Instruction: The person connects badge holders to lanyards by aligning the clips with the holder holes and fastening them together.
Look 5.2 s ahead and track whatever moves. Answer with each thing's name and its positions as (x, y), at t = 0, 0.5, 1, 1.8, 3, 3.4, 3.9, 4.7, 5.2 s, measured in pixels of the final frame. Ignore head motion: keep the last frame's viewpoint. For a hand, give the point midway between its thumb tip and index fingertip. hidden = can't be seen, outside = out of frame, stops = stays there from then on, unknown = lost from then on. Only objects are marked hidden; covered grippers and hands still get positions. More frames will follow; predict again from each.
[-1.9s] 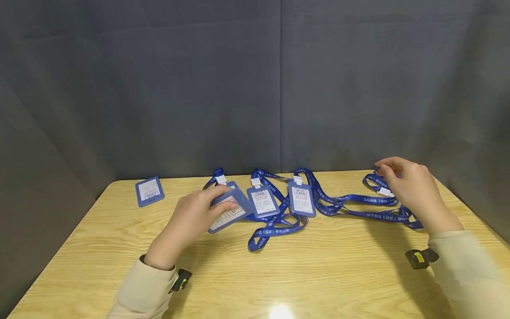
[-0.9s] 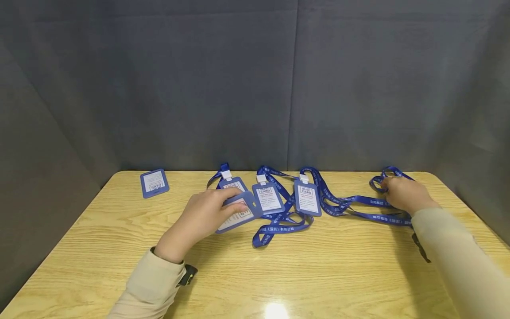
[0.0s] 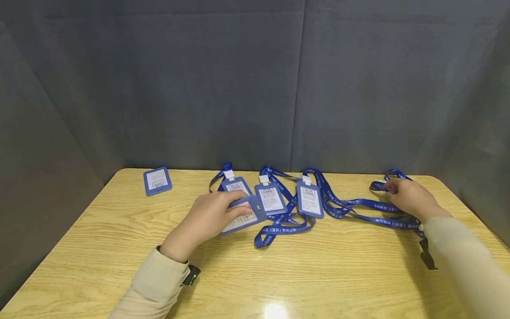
blue badge holder: (241, 215) (243, 217) (244, 218) (244, 219) (244, 223) (245, 223) (247, 223) stops
blue lanyard with white clip: (386, 191) (387, 189) (381, 193) (382, 203) (367, 206) (366, 207) (365, 211) (369, 209) (361, 212)
left hand: (252, 205) (253, 209) (254, 207) (254, 209) (256, 209) (255, 210) (257, 211) (259, 213) (262, 213)
right hand: (378, 190) (367, 175) (361, 176) (344, 184) (348, 188) (357, 191) (350, 183) (308, 192) (288, 211)

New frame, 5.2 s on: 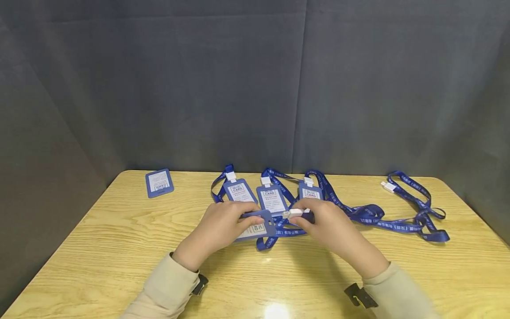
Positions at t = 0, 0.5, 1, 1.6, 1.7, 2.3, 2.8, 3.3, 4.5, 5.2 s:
blue badge holder: (251, 227) (251, 226) (253, 227) (258, 227) (257, 228) (262, 227) (263, 226) (258, 220) (196, 178) (188, 186)
blue lanyard with white clip: (363, 215) (360, 215) (357, 215) (355, 216) (355, 216) (354, 215) (355, 215) (355, 215) (279, 199) (252, 204)
left hand: (264, 215) (265, 217) (266, 219) (270, 218) (269, 218) (272, 217) (273, 217) (268, 211) (199, 163) (188, 167)
right hand: (290, 213) (286, 219) (281, 225) (282, 226) (282, 227) (284, 225) (285, 224) (280, 217) (312, 192) (309, 194)

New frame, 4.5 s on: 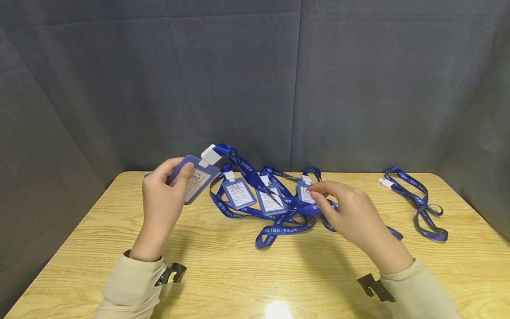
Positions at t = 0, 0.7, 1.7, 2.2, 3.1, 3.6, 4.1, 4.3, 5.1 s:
blue badge holder: (194, 178) (186, 186) (199, 198) (202, 205) (198, 208) stops
blue lanyard with white clip: (275, 198) (249, 203) stops
left hand: (197, 163) (186, 167) (195, 189) (194, 195) (190, 184) (186, 170) (174, 181) (167, 184) (162, 189)
right hand: (309, 190) (306, 192) (303, 197) (303, 201) (300, 203) (302, 202) (300, 207) stops

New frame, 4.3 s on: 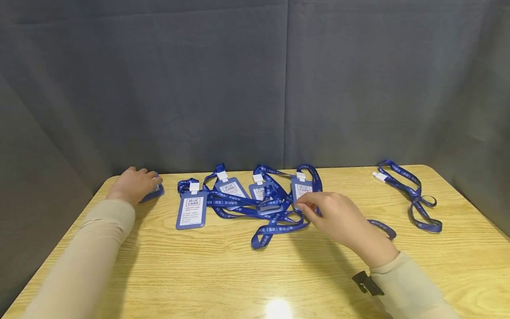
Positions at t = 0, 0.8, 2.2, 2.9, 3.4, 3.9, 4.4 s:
blue badge holder: (151, 191) (146, 189) (159, 180) (161, 188) (158, 200) (158, 196) (189, 187)
left hand: (159, 187) (153, 192) (164, 183) (167, 184) (164, 196) (165, 187) (190, 179)

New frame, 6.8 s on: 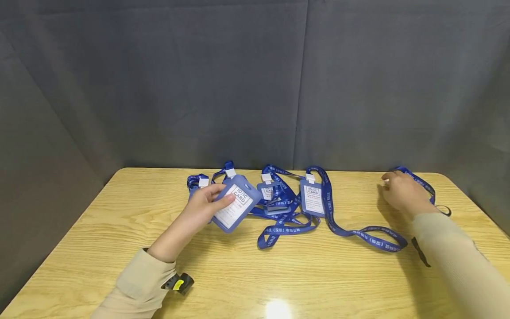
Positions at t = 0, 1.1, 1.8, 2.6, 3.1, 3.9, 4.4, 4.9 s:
blue badge holder: (234, 203) (236, 205) (244, 209) (254, 218) (263, 227) (268, 229) stops
blue lanyard with white clip: (418, 187) (404, 178) (385, 185) (385, 220) (381, 231) stops
left hand: (236, 192) (237, 194) (246, 198) (257, 207) (267, 217) stops
right hand: (377, 182) (387, 179) (358, 173) (305, 201) (290, 218) stops

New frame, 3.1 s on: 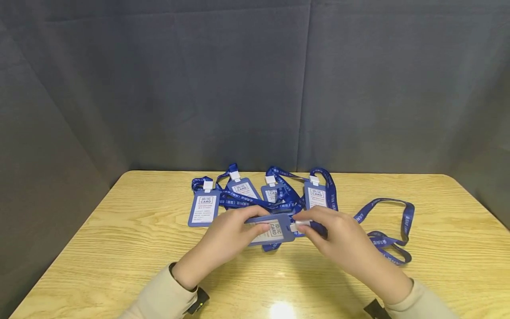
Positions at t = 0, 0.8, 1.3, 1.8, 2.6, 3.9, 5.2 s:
blue badge holder: (268, 229) (272, 231) (272, 230) (273, 230) (274, 232) (274, 232) (134, 151)
blue lanyard with white clip: (386, 234) (385, 235) (385, 236) (384, 235) (383, 235) (389, 232) (192, 227)
left hand: (271, 220) (274, 220) (274, 219) (275, 219) (276, 220) (271, 218) (133, 145)
right hand: (295, 220) (295, 221) (294, 223) (294, 221) (293, 222) (309, 200) (337, 180)

